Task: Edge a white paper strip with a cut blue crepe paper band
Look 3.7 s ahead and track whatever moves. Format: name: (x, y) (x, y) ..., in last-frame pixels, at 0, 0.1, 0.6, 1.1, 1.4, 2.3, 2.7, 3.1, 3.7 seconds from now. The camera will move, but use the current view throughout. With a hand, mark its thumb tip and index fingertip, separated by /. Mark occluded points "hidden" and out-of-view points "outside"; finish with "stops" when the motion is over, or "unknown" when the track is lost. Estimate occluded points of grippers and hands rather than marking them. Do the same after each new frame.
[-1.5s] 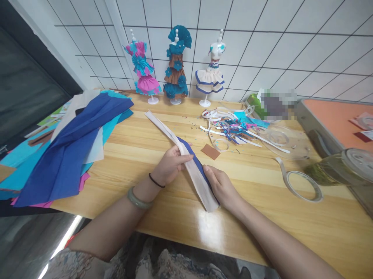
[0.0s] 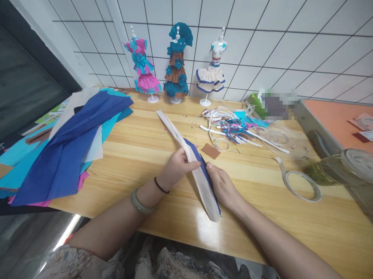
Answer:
white paper strip with blue crepe edge: (195, 164) (195, 163) (196, 163) (196, 163) (196, 162) (181, 171) (180, 164) (175, 162) (185, 165)
small yellow and black snips: hidden hidden hidden (207, 161) (211, 168) (205, 187) (209, 178) (206, 177) (208, 174)
left hand: (204, 164)/(198, 148) (204, 164)/(198, 148) (204, 164)/(199, 150) (204, 165)/(199, 149) (202, 161)/(198, 151) (169, 139)/(172, 137) (166, 137)/(167, 133) (157, 130)/(157, 129) (191, 155)/(191, 151)
right hand: (207, 164)/(201, 177) (207, 164)/(201, 177) (207, 164)/(202, 177) (211, 161)/(206, 175) (199, 171)/(203, 175) (193, 194)/(201, 197) (197, 187)/(204, 190) (195, 184)/(200, 187) (198, 178)/(201, 182)

